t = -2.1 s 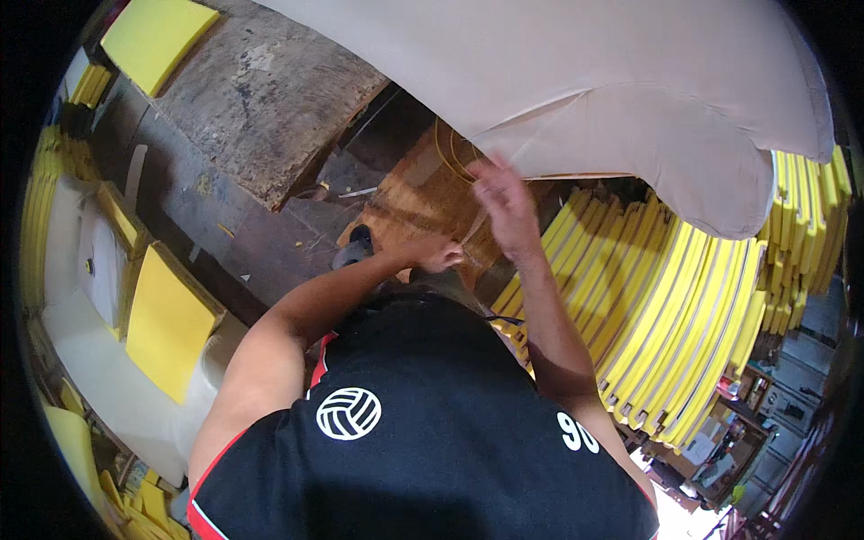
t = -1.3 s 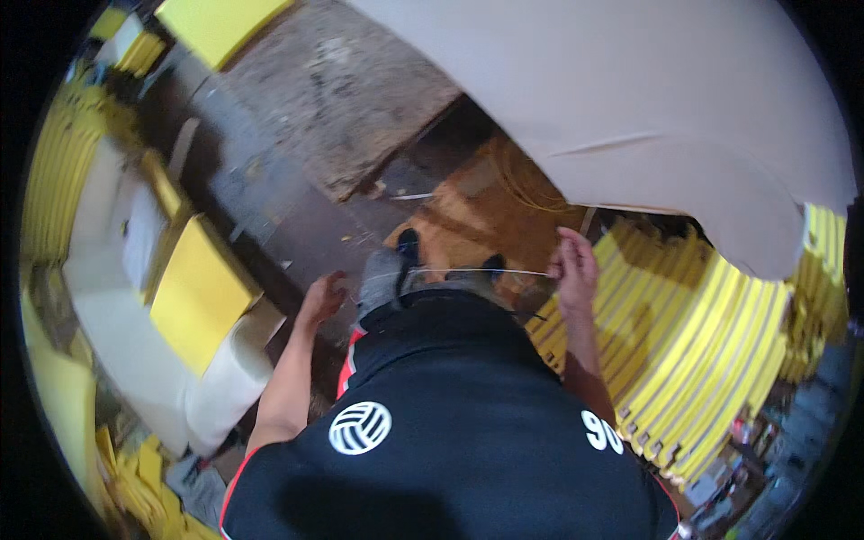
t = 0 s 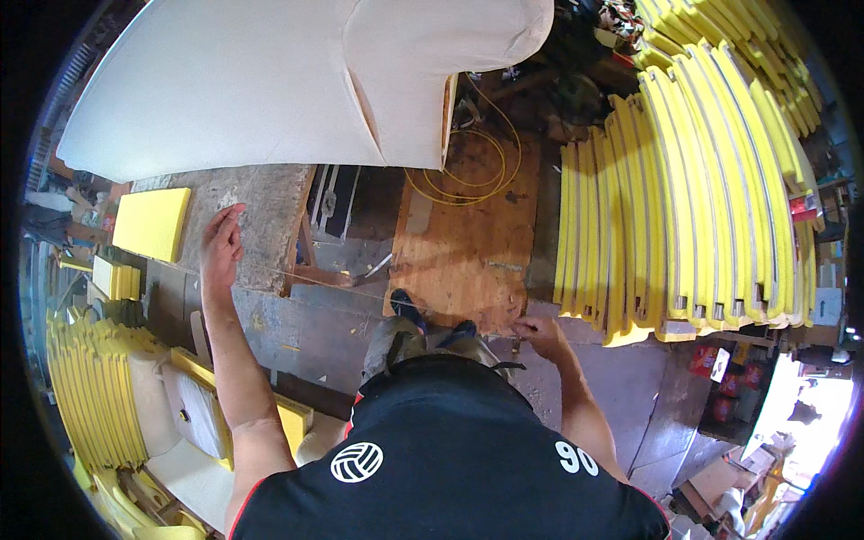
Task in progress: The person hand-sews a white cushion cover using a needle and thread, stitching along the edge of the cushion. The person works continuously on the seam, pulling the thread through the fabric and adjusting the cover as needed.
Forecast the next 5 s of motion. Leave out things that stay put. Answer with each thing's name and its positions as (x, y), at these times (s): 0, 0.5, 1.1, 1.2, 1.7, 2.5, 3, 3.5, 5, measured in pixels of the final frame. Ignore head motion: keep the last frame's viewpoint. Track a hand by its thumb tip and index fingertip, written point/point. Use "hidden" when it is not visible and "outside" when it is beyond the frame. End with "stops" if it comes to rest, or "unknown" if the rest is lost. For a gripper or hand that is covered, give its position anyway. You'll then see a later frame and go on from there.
curved needle with white thread: (378, 297) (398, 259) (427, 197) (427, 154) (399, 71) (362, 66) (363, 67) (360, 64) (378, 62)
left hand: (234, 212)/(242, 208) (237, 221)/(239, 203) (335, 133)/(342, 125) (353, 128)/(351, 115) (390, 124)/(362, 83) (386, 114)/(371, 75) (384, 114)/(371, 75) (383, 114)/(370, 76) (412, 115)/(380, 76)
right hand: (514, 328)/(513, 325) (598, 299)/(602, 290) (484, 93)/(485, 76) (435, 79)/(440, 69) (383, 63)/(376, 56) (385, 71)/(365, 68) (381, 70)/(365, 66) (372, 67)/(363, 61) (370, 57)/(370, 54)

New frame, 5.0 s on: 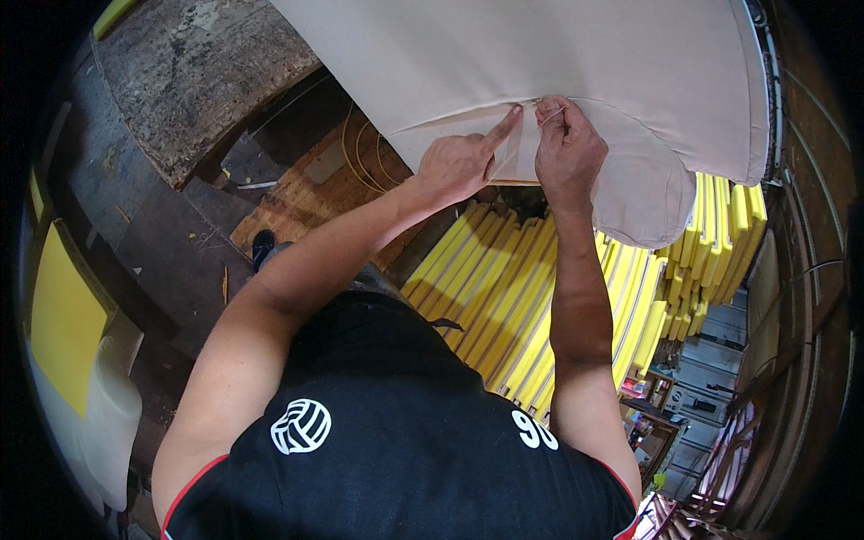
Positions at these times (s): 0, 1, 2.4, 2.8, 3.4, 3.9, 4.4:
curved needle with white thread: (547, 116) (545, 117) (519, 112) (495, 119) (545, 244) (576, 274) (347, 163)
left hand: (489, 156)/(516, 108) (493, 178)/(498, 153) (517, 107)/(512, 115) (481, 125)/(477, 117) (485, 126)/(471, 111) (479, 123)/(472, 116) (261, 220)/(256, 216)
right hand: (551, 108)/(548, 99) (556, 136)/(560, 115) (552, 124)/(558, 100) (524, 133)/(528, 113) (653, 263)/(662, 224) (699, 446)/(722, 434) (615, 246)/(627, 207)

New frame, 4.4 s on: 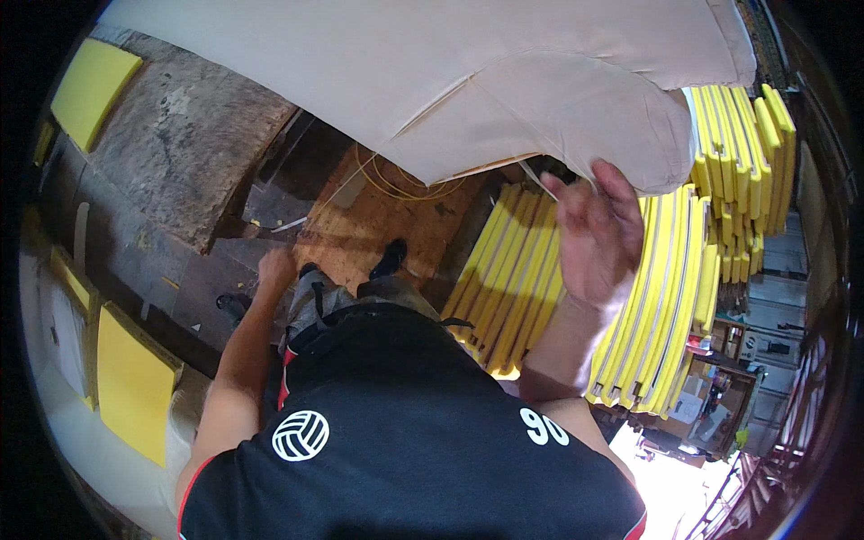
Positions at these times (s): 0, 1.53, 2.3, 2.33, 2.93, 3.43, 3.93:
curved needle with white thread: (337, 192) (296, 231) (337, 216) (339, 219) (440, 227) (503, 107) (487, 83)
left hand: (292, 258)/(287, 255) (246, 301)/(243, 301) (286, 262)/(289, 251) (294, 261)/(297, 250) (424, 208)/(429, 195) (450, 99)/(444, 86) (453, 94)/(448, 87)
right hand: (596, 206)/(599, 156) (353, 170)/(356, 166) (404, 225)/(413, 205) (399, 230)/(407, 208) (467, 225)/(464, 214) (521, 105)/(516, 95) (501, 94)/(500, 83)

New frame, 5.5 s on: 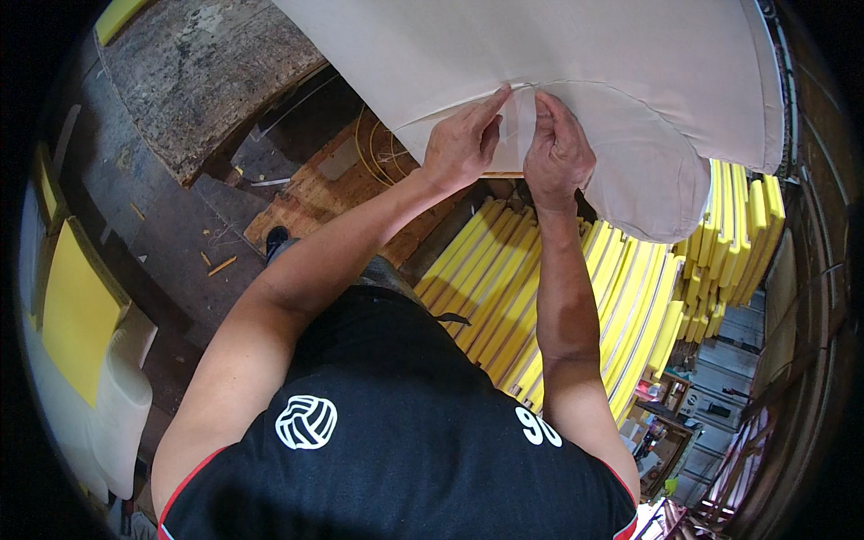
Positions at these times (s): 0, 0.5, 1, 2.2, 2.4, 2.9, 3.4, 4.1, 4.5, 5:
curved needle with white thread: (532, 89) (532, 89) (527, 89) (522, 87) (520, 88) (538, 103) (501, 99) (431, 118) (329, 166) (281, 245)
left hand: (496, 126)/(506, 86) (499, 128)/(504, 87) (497, 130)/(501, 89) (495, 128)/(501, 85) (496, 128)/(498, 93) (475, 169)/(476, 154) (493, 97)/(495, 106) (412, 128)/(409, 122) (255, 234)/(251, 233) (208, 349)/(202, 346)
right hand: (538, 106)/(544, 94) (538, 106)/(540, 93) (536, 103)/(537, 93) (544, 89)/(537, 83) (541, 84)/(538, 84) (548, 121)/(551, 112) (543, 116)/(548, 95) (500, 136)/(508, 115) (529, 225)/(539, 182) (509, 138)/(524, 119)

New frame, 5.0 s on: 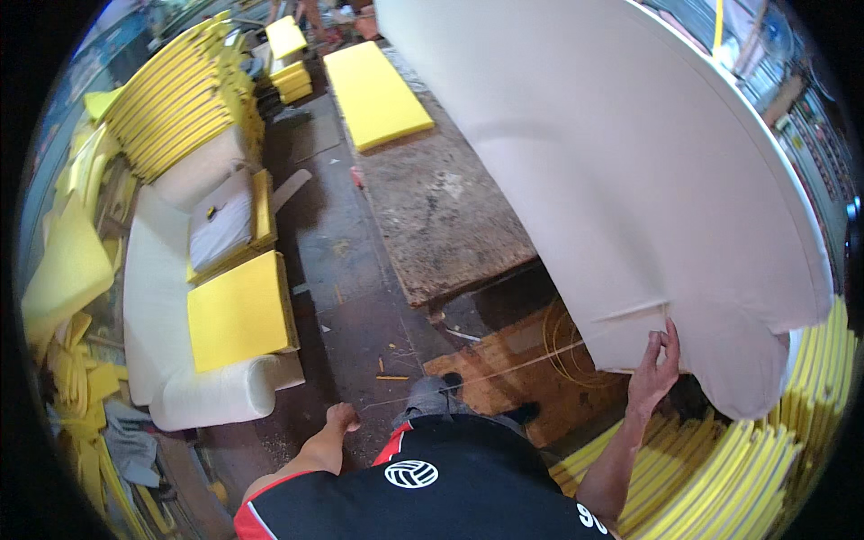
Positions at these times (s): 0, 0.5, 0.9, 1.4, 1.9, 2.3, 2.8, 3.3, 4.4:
curved needle with white thread: (473, 379) (439, 399) (488, 369) (502, 345) (540, 369) (580, 375) (671, 358) (672, 311) (667, 305)
left hand: (355, 421)/(350, 416) (309, 441)/(305, 438) (353, 390)/(350, 390) (461, 378)/(459, 371) (528, 369)/(523, 365) (571, 373)/(569, 371) (648, 313)/(642, 300) (653, 305)/(647, 304) (658, 297)/(647, 300)
right hand: (656, 339)/(669, 323) (633, 326)/(635, 310) (624, 328)/(625, 318) (552, 378)/(563, 357) (553, 383)/(550, 376) (594, 391)/(596, 384) (677, 358)/(679, 350) (676, 326)/(678, 318) (669, 321)/(670, 310)

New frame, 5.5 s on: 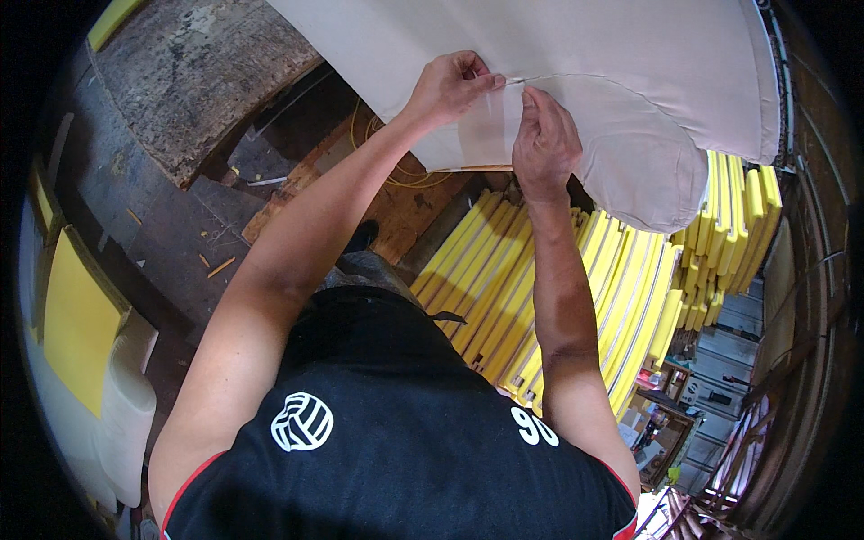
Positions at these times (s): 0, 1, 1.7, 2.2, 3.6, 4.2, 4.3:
curved needle with white thread: (522, 85) (517, 82) (525, 96) (504, 88) (473, 103) (354, 157) (344, 176)
left hand: (502, 81)/(483, 86) (502, 83)/(479, 86) (505, 159)/(509, 149) (489, 96)/(490, 95) (465, 116)/(456, 112) (254, 251)/(249, 246) (238, 276)/(233, 273)
right hand: (527, 99)/(529, 90) (534, 74)/(535, 77) (540, 96)/(541, 84) (547, 110)/(546, 89) (515, 115)/(518, 95) (576, 173)/(571, 141) (564, 158)/(561, 131)

